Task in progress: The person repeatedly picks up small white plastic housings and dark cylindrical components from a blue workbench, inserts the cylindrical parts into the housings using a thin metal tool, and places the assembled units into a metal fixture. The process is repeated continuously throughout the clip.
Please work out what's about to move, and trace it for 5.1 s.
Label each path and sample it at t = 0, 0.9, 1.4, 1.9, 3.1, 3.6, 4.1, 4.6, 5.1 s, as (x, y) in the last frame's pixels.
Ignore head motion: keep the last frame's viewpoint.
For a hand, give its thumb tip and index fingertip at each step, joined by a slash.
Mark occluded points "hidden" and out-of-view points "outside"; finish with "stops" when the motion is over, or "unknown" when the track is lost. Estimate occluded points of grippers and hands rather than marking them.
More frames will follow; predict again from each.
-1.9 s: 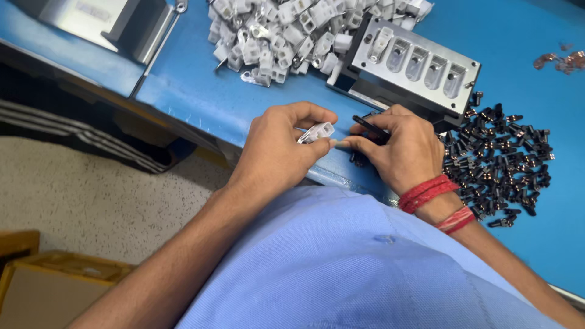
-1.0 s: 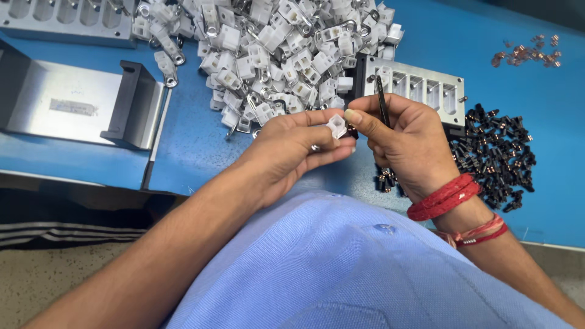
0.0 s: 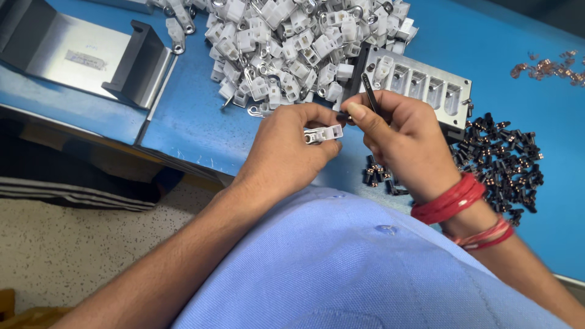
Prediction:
dark metal tweezers: (373, 101) (383, 136) (421, 99) (424, 106) (369, 133) (349, 123) (334, 128) (400, 125) (398, 148)
white plastic housing: (324, 134) (319, 138) (396, 98) (395, 83) stops
white plastic housing: hidden hidden hidden (250, 91) (311, 136) (278, 119) (288, 91) (322, 128) (336, 152)
left hand: (338, 145)/(335, 124) (332, 151)/(337, 128) (305, 129)/(325, 80) (281, 121)/(281, 95) (322, 151)/(325, 126) (302, 144)/(316, 117) (316, 108)/(318, 106) (347, 146)/(339, 129) (339, 165)/(344, 144)
right hand: (356, 113)/(349, 118) (357, 130)/(358, 113) (374, 112)/(393, 89) (383, 107)/(398, 97) (335, 153)/(346, 142) (307, 146)/(322, 140) (324, 127)/(320, 121) (376, 127)/(379, 110) (364, 155)/(366, 140)

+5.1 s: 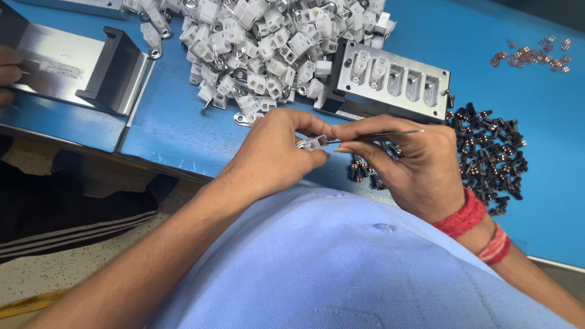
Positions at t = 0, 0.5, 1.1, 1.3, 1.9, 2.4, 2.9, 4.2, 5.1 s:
dark metal tweezers: (377, 136) (382, 96) (409, 67) (435, 72) (364, 121) (356, 132) (357, 135) (382, 110) (352, 124)
white plastic housing: (313, 143) (358, 101) (388, 75) stops
white plastic housing: hidden hidden (242, 82) (259, 95) (292, 136) (279, 134) (290, 145) (285, 143) (290, 141)
small black cylindrical insert: hidden hidden hidden hidden (327, 136) (299, 132) (303, 142) (305, 139) hidden
left hand: (322, 157)/(327, 135) (291, 134)/(295, 91) (267, 93)/(255, 71) (285, 99)/(274, 82) (306, 145)/(313, 119) (300, 145)/(302, 125) (304, 153)/(307, 137) (315, 159)/(309, 133) (311, 153)/(312, 123)
right hand: (343, 145)/(344, 129) (353, 121)/(367, 99) (381, 83)/(401, 65) (393, 84)/(415, 68) (332, 146)/(331, 137) (336, 138)/(339, 123) (340, 143)/(344, 129) (351, 124)/(344, 116) (317, 141)/(321, 139)

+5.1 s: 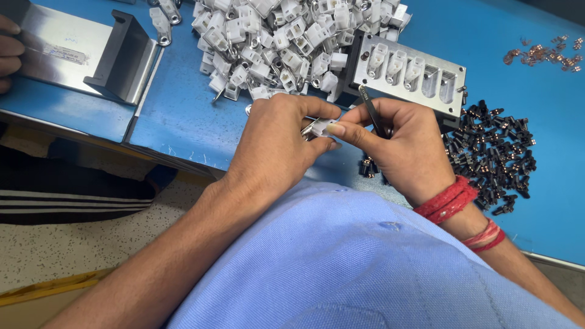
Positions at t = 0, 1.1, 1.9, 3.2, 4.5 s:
dark metal tweezers: (374, 114) (377, 133) (463, 65) (335, 95) (284, 117)
white plastic housing: (319, 128) (312, 134) (435, 68) (412, 70) (412, 70)
white plastic housing: hidden hidden (269, 111) (257, 130) (243, 149)
left hand: (332, 144)/(333, 113) (329, 149)/(327, 126) (275, 129)/(274, 102) (276, 133)/(268, 110) (263, 151)/(256, 135)
right hand: (339, 131)/(342, 129) (360, 133)/(362, 123) (426, 77)/(447, 59) (293, 128)/(305, 117) (285, 132)/(266, 129)

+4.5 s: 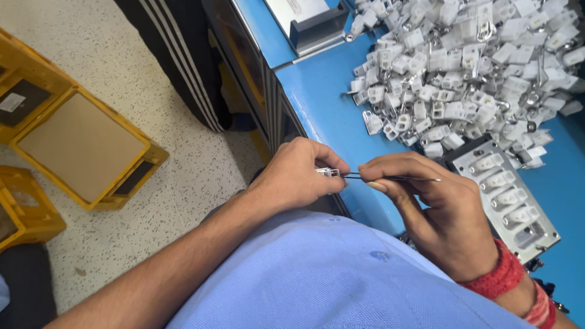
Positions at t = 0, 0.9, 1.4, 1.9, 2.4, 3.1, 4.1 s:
dark metal tweezers: (388, 177) (577, 265) (549, 256) (557, 234) outside (578, 208) hidden
five-slot metal fixture block: (505, 196) (505, 196) (505, 196) (505, 196) (505, 215) (307, 32) outside
white plastic housing: (498, 180) (498, 180) (498, 180) (498, 180) (495, 196) hidden outside
white plastic housing: (509, 198) (509, 198) (509, 198) (509, 198) (506, 211) hidden outside
white plastic housing: (520, 217) (520, 217) (520, 217) (520, 217) (518, 229) hidden (292, 9)
white plastic housing: (327, 172) (542, 246) (517, 241) (519, 233) (526, 241) hidden (313, 30)
white plastic housing: (487, 164) (487, 164) (487, 164) (487, 164) (481, 176) hidden outside
left hand: (341, 185)/(344, 171) (364, 230)/(391, 217) (365, 224)/(376, 215) (362, 235)/(360, 215) (473, 210)/(464, 215) outside outside/(283, 9)
right hand: (378, 187)/(368, 174) (523, 244)/(558, 250) (503, 249)/(534, 244) (516, 248)/(543, 230) (557, 235)/(573, 227) (559, 209)/(546, 207) outside

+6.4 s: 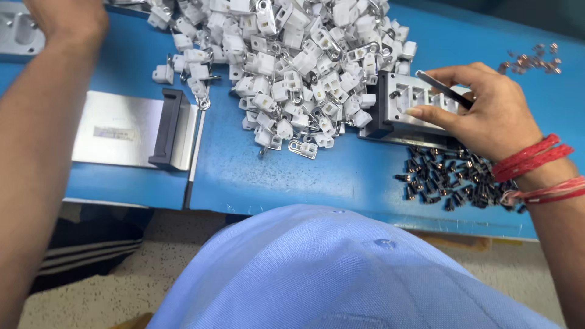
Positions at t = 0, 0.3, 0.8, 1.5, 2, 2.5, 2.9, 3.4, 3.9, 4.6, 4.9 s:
dark metal tweezers: (448, 91) (437, 123) (399, 131) (432, 128) (423, 167) (409, 170) (397, 166) (364, 168) (374, 168) (391, 146) (475, 164)
white plastic housing: hidden hidden hidden hidden hidden hidden hidden (200, 56) (209, 70) (353, 169) (348, 174)
small black cylindrical insert: hidden hidden hidden hidden hidden hidden (375, 166) (336, 173) (351, 185) (362, 156) (352, 165)
left hand: outside outside outside (184, 11)/(156, 14) (250, 56)/(219, 64) (203, 154)/(178, 114) (233, 151)/(228, 135) (207, 45)/(194, 46) (225, 60)/(206, 60) (366, 172)/(360, 148) (360, 177)/(353, 158)
right hand: (414, 116)/(432, 81) (407, 138)/(421, 109) (373, 142)/(382, 119) (407, 138)/(409, 122) (406, 182)/(409, 163) (391, 193)/(403, 175) (375, 176)/(383, 167) (340, 178)/(345, 170) (350, 196)/(356, 181) (378, 161)/(376, 155) (449, 173)/(457, 162)

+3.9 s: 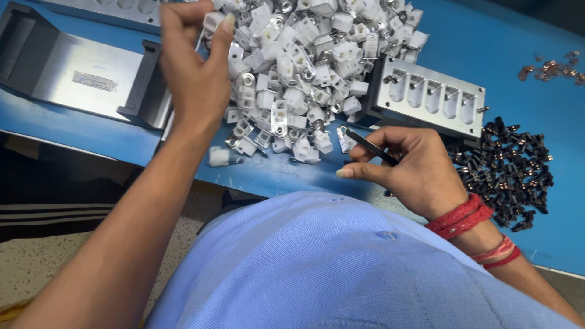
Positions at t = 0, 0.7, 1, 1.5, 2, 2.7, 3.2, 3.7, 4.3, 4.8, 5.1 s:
dark metal tweezers: (373, 148) (391, 123) (475, 141) (456, 95) (445, 69) (418, 177) (444, 115) (447, 171) (458, 147) (469, 141) (445, 136)
white plastic housing: (213, 25) (346, 138) (341, 146) (344, 149) (421, 78) (406, 84) stops
white plastic housing: (222, 157) (222, 157) (222, 157) (222, 157) (241, 162) (231, 142) (365, 135) (351, 140) (337, 146) (336, 146) hidden
small black cylindrical insert: (347, 164) (360, 130) (349, 140) (347, 143) hidden hidden hidden hidden hidden hidden hidden
left hand: (231, 18)/(212, 16) (362, 146)/(359, 122) (356, 152)/(351, 134) (361, 172)/(360, 123) (241, 151)/(207, 138) (251, 151)/(241, 130) (375, 147)/(377, 122) (345, 158)/(336, 150) (366, 154)/(351, 150) (353, 113)/(346, 122) (379, 99)/(381, 110)
right hand: (344, 174)/(354, 160) (376, 137)/(375, 132) (446, 149)/(456, 137) (405, 148)/(398, 126) (403, 93)/(423, 74) (397, 192)/(397, 181) (416, 124)/(409, 138) (415, 179)/(411, 180) (426, 162)/(420, 159) (438, 127)/(428, 126) (422, 117)/(409, 121)

